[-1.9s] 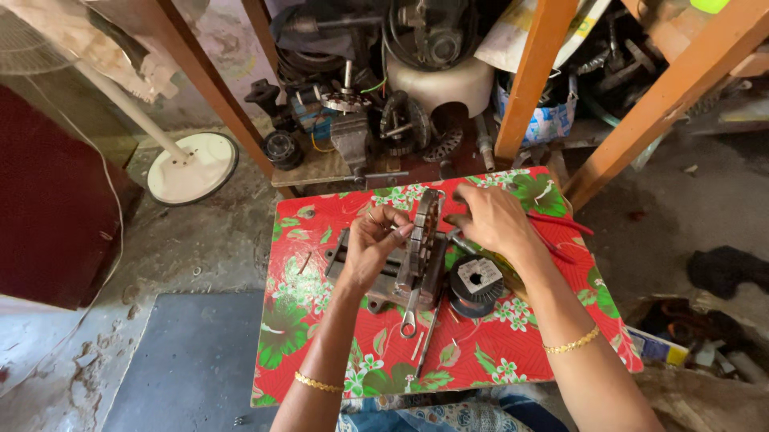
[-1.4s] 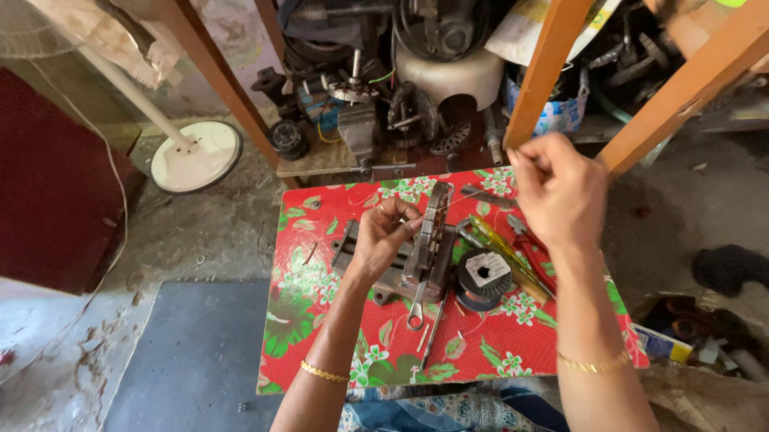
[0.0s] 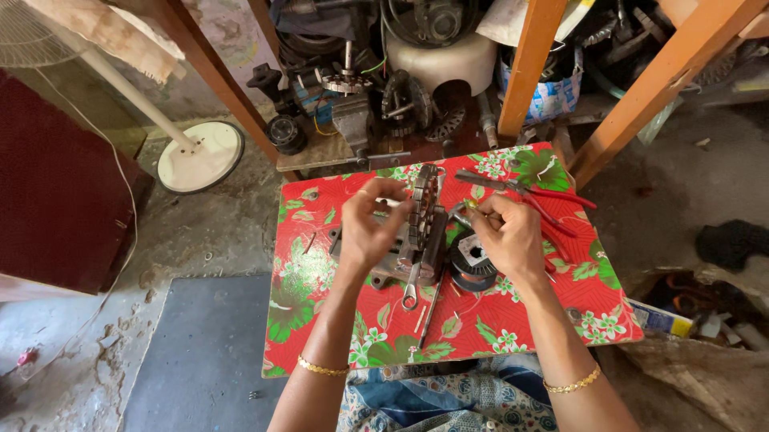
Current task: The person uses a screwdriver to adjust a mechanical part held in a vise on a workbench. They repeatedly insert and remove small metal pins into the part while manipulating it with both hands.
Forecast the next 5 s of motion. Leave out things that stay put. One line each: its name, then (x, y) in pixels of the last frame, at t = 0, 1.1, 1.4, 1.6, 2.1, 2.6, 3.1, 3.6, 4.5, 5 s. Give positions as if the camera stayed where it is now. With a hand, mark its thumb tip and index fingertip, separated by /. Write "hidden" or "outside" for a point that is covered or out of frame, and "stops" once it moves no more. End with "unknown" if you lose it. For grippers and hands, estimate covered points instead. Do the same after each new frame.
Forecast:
left hand: (409, 203)/(403, 186) (435, 165)/(426, 167) (413, 169)/(405, 172) (406, 170)/(399, 175) (403, 209)/(397, 207) (405, 216)/(403, 211) (436, 205)/(407, 172) (430, 200)/(411, 202) (429, 203)/(409, 207) (431, 212)/(409, 203)
right hand: (474, 214)/(479, 221) (439, 207)/(439, 210) (434, 204)/(436, 209) (433, 205)/(436, 210) (442, 205)/(445, 207) (462, 218)/(465, 220) (464, 228)/(469, 227) (461, 232)/(465, 230) (460, 222)/(471, 202) (430, 206)/(433, 209)

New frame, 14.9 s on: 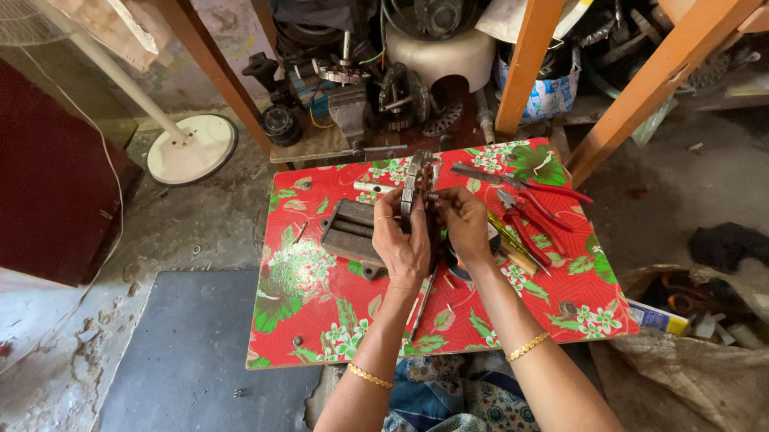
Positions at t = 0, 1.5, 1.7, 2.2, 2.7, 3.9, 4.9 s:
left hand: (417, 201)/(402, 192) (424, 188)/(404, 192) (426, 189)/(404, 194) (424, 189)/(403, 196) (439, 210)/(390, 192) (416, 227)/(403, 202) (417, 225)/(403, 204)

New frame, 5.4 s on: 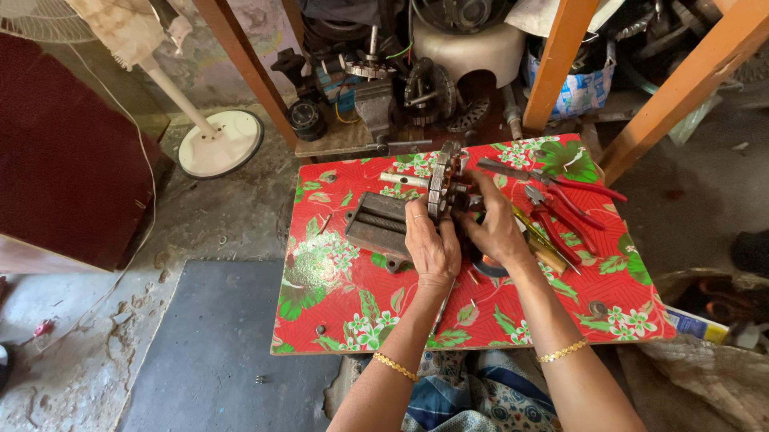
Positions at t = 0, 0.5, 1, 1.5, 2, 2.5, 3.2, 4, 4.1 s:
left hand: (441, 217)/(429, 196) (441, 218)/(429, 198) (455, 198)/(430, 199) (454, 199)/(433, 206) (455, 199)/(435, 206) (452, 208)/(433, 203) (453, 202)/(427, 203) (480, 213)/(477, 208) (478, 205)/(476, 204)
right hand: (459, 211)/(466, 173) (492, 201)/(489, 203) (478, 229)/(476, 233) (495, 208)/(491, 211) (450, 164)/(454, 163) (430, 167)/(436, 166) (492, 168)/(488, 170) (496, 240)/(504, 183) (492, 251)/(497, 182)

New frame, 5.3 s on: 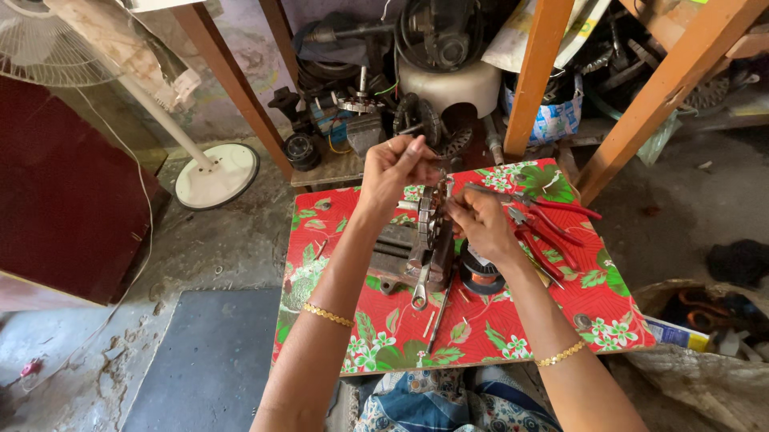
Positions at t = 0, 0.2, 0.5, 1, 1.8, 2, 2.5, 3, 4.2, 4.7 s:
left hand: (420, 140)/(431, 157) (406, 141)/(419, 154) (405, 165)/(416, 179) (415, 209)/(410, 214) (405, 203)/(411, 185) (430, 193)/(431, 167) (465, 171)/(467, 169) (447, 152)/(441, 152) (414, 176)/(408, 179) (414, 214)/(412, 211)
right hand: (449, 205)/(452, 213) (447, 201)/(451, 212) (444, 208)/(447, 213) (517, 186)/(498, 201) (490, 216)/(495, 228) (520, 194)/(521, 214) (523, 182)/(527, 184) (443, 189)/(444, 189) (445, 199)/(451, 203) (447, 216)/(468, 229)

